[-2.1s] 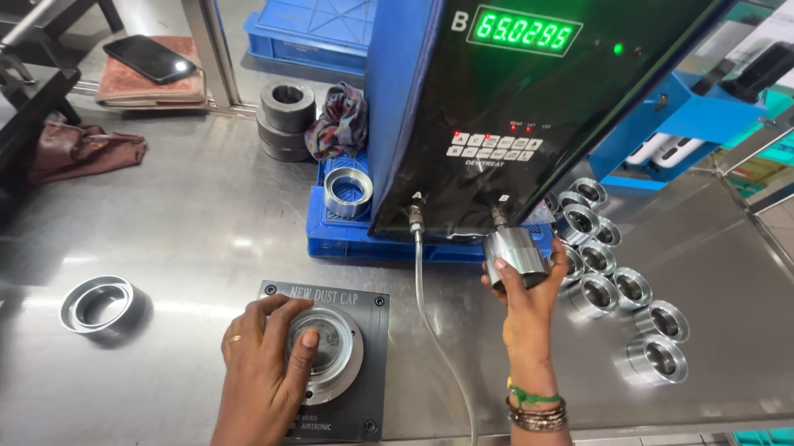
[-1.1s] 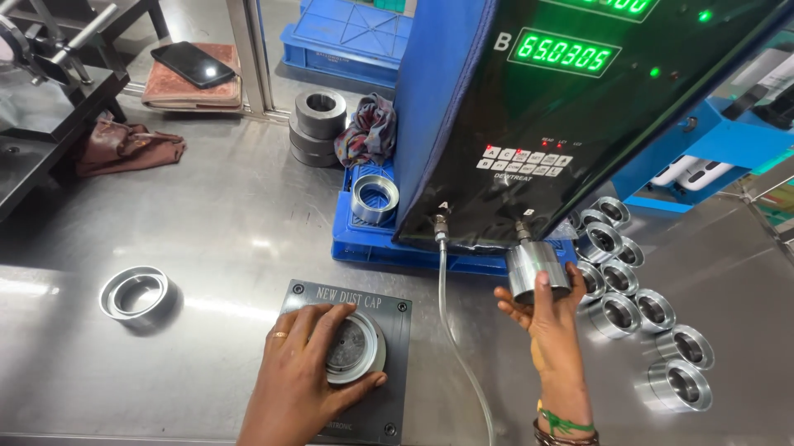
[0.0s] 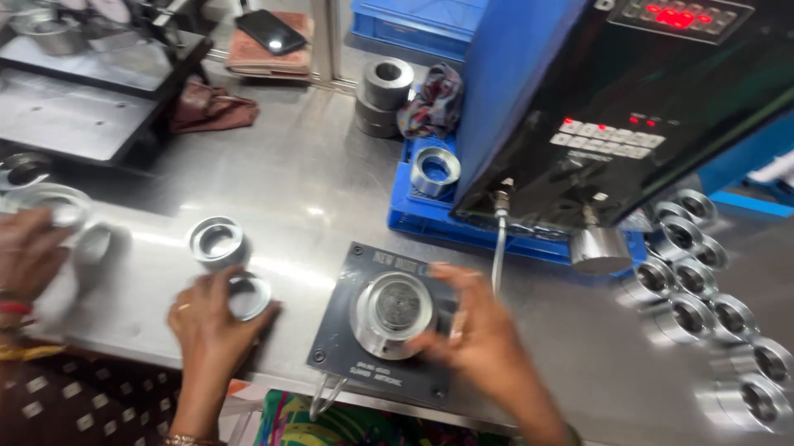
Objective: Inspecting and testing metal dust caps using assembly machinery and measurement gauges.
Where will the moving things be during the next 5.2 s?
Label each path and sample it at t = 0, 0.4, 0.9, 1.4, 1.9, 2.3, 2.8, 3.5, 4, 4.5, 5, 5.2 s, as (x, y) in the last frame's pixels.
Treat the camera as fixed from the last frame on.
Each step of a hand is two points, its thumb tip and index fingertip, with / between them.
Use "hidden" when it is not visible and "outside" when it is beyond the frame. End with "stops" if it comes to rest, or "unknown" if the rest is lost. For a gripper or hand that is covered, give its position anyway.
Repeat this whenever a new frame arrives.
shiny metal dust cap: (247, 297) (186, 282) stops
shiny metal dust cap: (398, 305) (402, 307) (402, 306) (401, 309) (405, 297) (411, 294) (272, 304) (231, 270) stops
shiny metal dust cap: (686, 318) (683, 317) (608, 278) (610, 253) (612, 260) (516, 311) (401, 300) (413, 305) (412, 302) (403, 301) (410, 304) (412, 297)
shiny metal dust cap: (651, 279) (651, 279) (651, 279) (651, 279) (651, 279) (651, 279) (651, 279) (601, 323) (609, 254) (608, 292) (578, 311) (497, 311)
left hand: (273, 305)/(238, 271) (401, 302)/(385, 274) (418, 301)/(404, 277) (422, 301)/(409, 280) (445, 332)/(413, 272) (444, 324)/(414, 253) (301, 315)/(272, 277) (450, 323)/(441, 288) (452, 330)/(434, 287) (450, 339)/(422, 270) (435, 345)/(418, 270) (440, 336)/(418, 259)
right hand: (421, 329)/(446, 274) (640, 338)/(681, 327) (584, 287)/(629, 274) (603, 254)/(637, 248) (612, 263)/(640, 244) (494, 328)/(527, 275) (448, 328)/(463, 278) (583, 324)/(613, 302) (602, 259)/(640, 253) (603, 288)/(638, 270) (570, 317)/(595, 279) (477, 329)/(505, 271)

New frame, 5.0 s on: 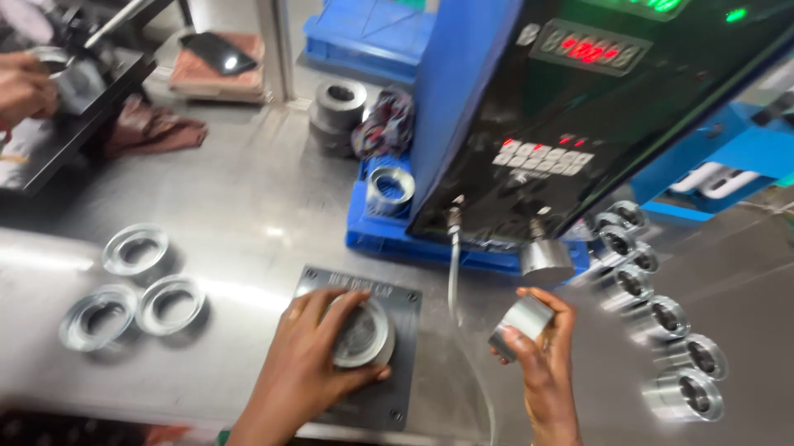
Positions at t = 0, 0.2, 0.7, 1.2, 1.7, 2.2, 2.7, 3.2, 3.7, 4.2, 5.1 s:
shiny metal dust cap: (359, 330) (359, 323) (249, 311) (222, 270) stops
shiny metal dust cap: (522, 326) (442, 332) (339, 330) (354, 331) (359, 329) (350, 328) (354, 328) (279, 302) (233, 308) (209, 320) (214, 308)
shiny metal dust cap: (690, 396) (690, 396) (690, 396) (688, 367) (560, 344) (550, 266) (542, 320) (358, 335) (348, 331) (348, 331) (341, 328)
shiny metal dust cap: (702, 358) (702, 358) (702, 358) (702, 358) (702, 358) (702, 358) (702, 358) (702, 358) (702, 358) (660, 356) (558, 360)
left hand: (384, 371)/(364, 295) (386, 362)/(361, 285) (278, 318)/(242, 287) (318, 306)/(294, 275) (363, 306)/(350, 280) (357, 307)/(347, 281) (375, 345)/(346, 282) (243, 336)/(314, 239) (261, 338)/(237, 268) (232, 313)/(209, 287) (358, 336)/(341, 304)
right hand: (514, 332)/(536, 293) (424, 352)/(450, 291) (315, 365)/(325, 292) (640, 352)/(685, 356) (545, 341)/(575, 323) (550, 268)/(576, 263) (537, 311)/(569, 287) (341, 362)/(359, 294) (512, 319)/(522, 303) (623, 349)/(657, 346) (601, 266)/(609, 260)

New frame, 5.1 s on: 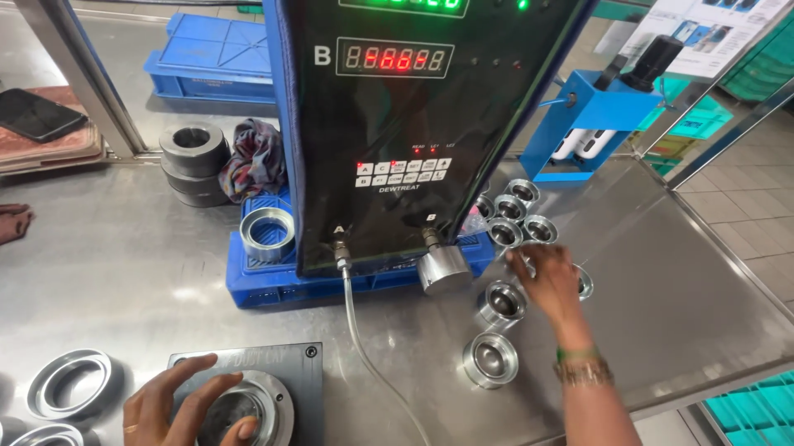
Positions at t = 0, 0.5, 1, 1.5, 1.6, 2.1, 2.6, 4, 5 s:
shiny metal dust cap: (236, 415) (241, 420) (243, 416) (230, 404) (230, 404) (226, 405) (245, 426) (235, 441) (239, 436)
shiny metal dust cap: (491, 359) (491, 359) (484, 367) (400, 437) stops
shiny metal dust cap: (502, 304) (502, 304) (458, 319) (383, 337) stops
shiny metal dust cap: (576, 282) (576, 282) (580, 382) (490, 413) stops
shiny metal dust cap: (537, 230) (569, 255) (577, 328) (509, 348) (462, 355) stops
shiny metal dust cap: (502, 234) (511, 265) (500, 306) (427, 319) stops
shiny metal dust cap: (521, 193) (521, 193) (521, 193) (521, 193) (521, 193) (526, 199) (582, 302) (538, 330) (538, 330)
shiny metal dust cap: (509, 208) (533, 237) (539, 295) (478, 304) (467, 308) stops
shiny metal dust cap: hidden hidden hidden (468, 355) (418, 373) stops
shiny metal dust cap: hidden (481, 207) (481, 207) (481, 207) (481, 207) (488, 210) (547, 315) hidden hidden
shiny metal dust cap: hidden hidden hidden hidden hidden (487, 191) (601, 345) (479, 326) (462, 348)
left hand: (257, 420)/(231, 387) (254, 422)/(233, 388) (253, 414)/(235, 387) (207, 407)/(221, 385) (202, 400)/(218, 379) (212, 396)/(218, 381) (254, 418)/(241, 382) (246, 429)/(239, 386) outside/(245, 378)
right hand: (506, 259)/(514, 250) (520, 274)/(528, 250) (498, 327)/(521, 301) (483, 316)/(488, 290) (511, 254)/(515, 241) (487, 211)/(496, 198) (552, 311)/(572, 300) (483, 332)/(504, 306) (450, 344)/(484, 308)

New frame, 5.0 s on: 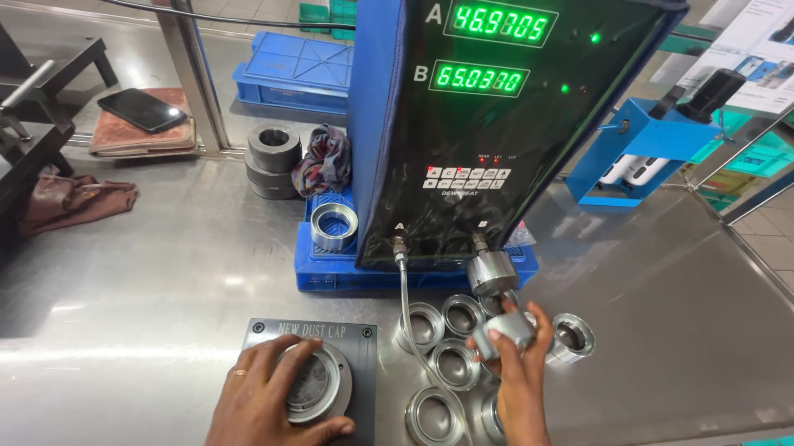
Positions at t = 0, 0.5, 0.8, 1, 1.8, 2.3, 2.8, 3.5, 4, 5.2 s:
shiny metal dust cap: (310, 380) (184, 355) (152, 358) (128, 361) outside stops
shiny metal dust cap: (495, 418) (495, 418) (495, 418) (495, 418) (531, 348) (501, 280) (506, 293) (298, 377) (311, 390) (312, 386)
shiny metal dust cap: (499, 348) (499, 348) (499, 348) (499, 348) (499, 348) (499, 348) (499, 348) (499, 348) (493, 352) (502, 285)
shiny metal dust cap: (504, 334) (328, 388) (324, 378) (335, 370) (325, 371) (318, 372) (307, 378) (185, 342) (86, 411) (24, 413)
left hand: (347, 422)/(313, 337) (239, 353)/(177, 311) unknown
right hand: (494, 329)/(525, 302) (299, 425)/(308, 348) (285, 418)/(286, 339) (295, 423)/(302, 338) (514, 356)/(531, 325) (488, 291)/(523, 273) (489, 296)/(526, 270) (281, 420)/(282, 337) (447, 370)/(452, 344) (498, 287)/(526, 274)

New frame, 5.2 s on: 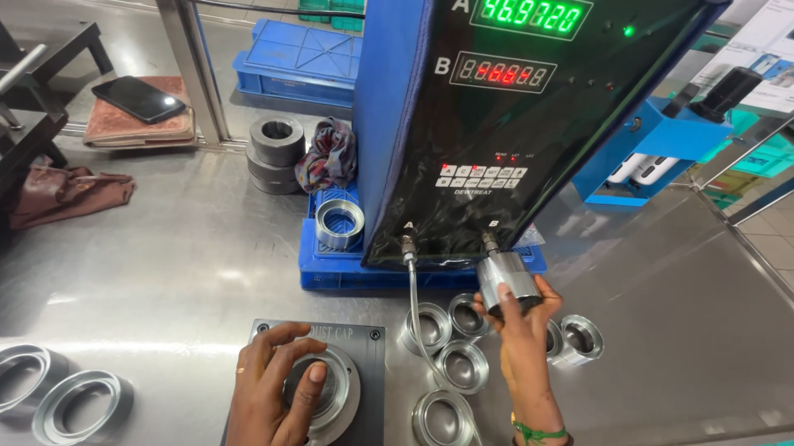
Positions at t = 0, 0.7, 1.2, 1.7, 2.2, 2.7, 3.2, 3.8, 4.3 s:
shiny metal dust cap: (315, 387) (318, 378) (180, 354) (96, 380) (105, 379) stops
shiny metal dust cap: (509, 285) (510, 341) (303, 382) (305, 382) (309, 383) (310, 385) (309, 380) (154, 384) (83, 386)
shiny metal dust cap: (550, 339) (550, 339) (550, 339) (529, 333) (518, 354) (500, 281) (510, 340) (300, 379) (306, 377)
left hand: (319, 360)/(320, 349) (359, 414)/(323, 335) (227, 360)/(171, 325) (179, 365)/(153, 339) (314, 354)/(308, 337) (314, 357)/(311, 343) (354, 417)/(310, 345) (209, 381)/(151, 355) (144, 368)/(115, 342)
right hand: (506, 288)/(534, 275) (497, 344)/(534, 312) (283, 434)/(284, 347) (506, 351)/(524, 322) (501, 358)/(524, 331) (522, 282)/(517, 274) (498, 343)/(534, 311) (277, 433)/(280, 347) (495, 339)/(496, 306)

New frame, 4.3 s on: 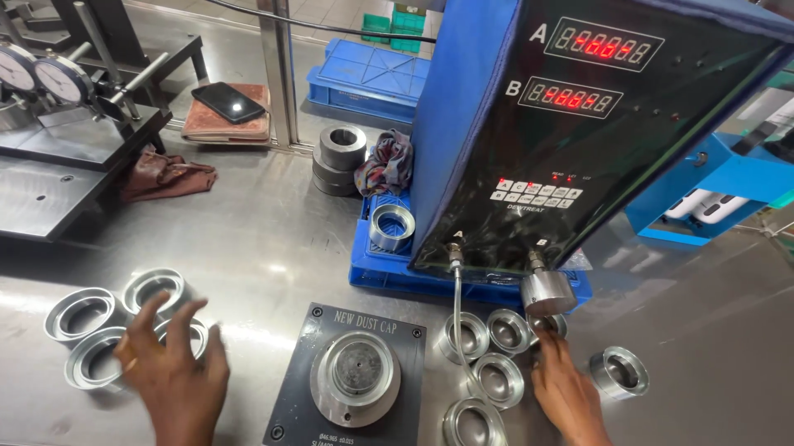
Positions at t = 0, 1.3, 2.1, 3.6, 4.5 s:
shiny metal dust cap: (179, 341) (236, 349) stops
shiny metal dust cap: (507, 331) (507, 331) (507, 331) (556, 322) (550, 302)
shiny metal dust cap: (547, 326) (559, 304) (478, 382) (373, 373) (371, 368)
shiny metal dust cap: (356, 369) (361, 369) (364, 358) (228, 323) (228, 323)
left hand: (221, 336)/(203, 308) (364, 343)/(359, 326) (405, 393)/(379, 315) (352, 344)/(357, 325) (356, 344)/(360, 323)
right hand: (540, 365)/(544, 332) (546, 307)/(590, 291) (462, 402)/(482, 337) (539, 331)/(579, 316) (532, 307)/(602, 282)

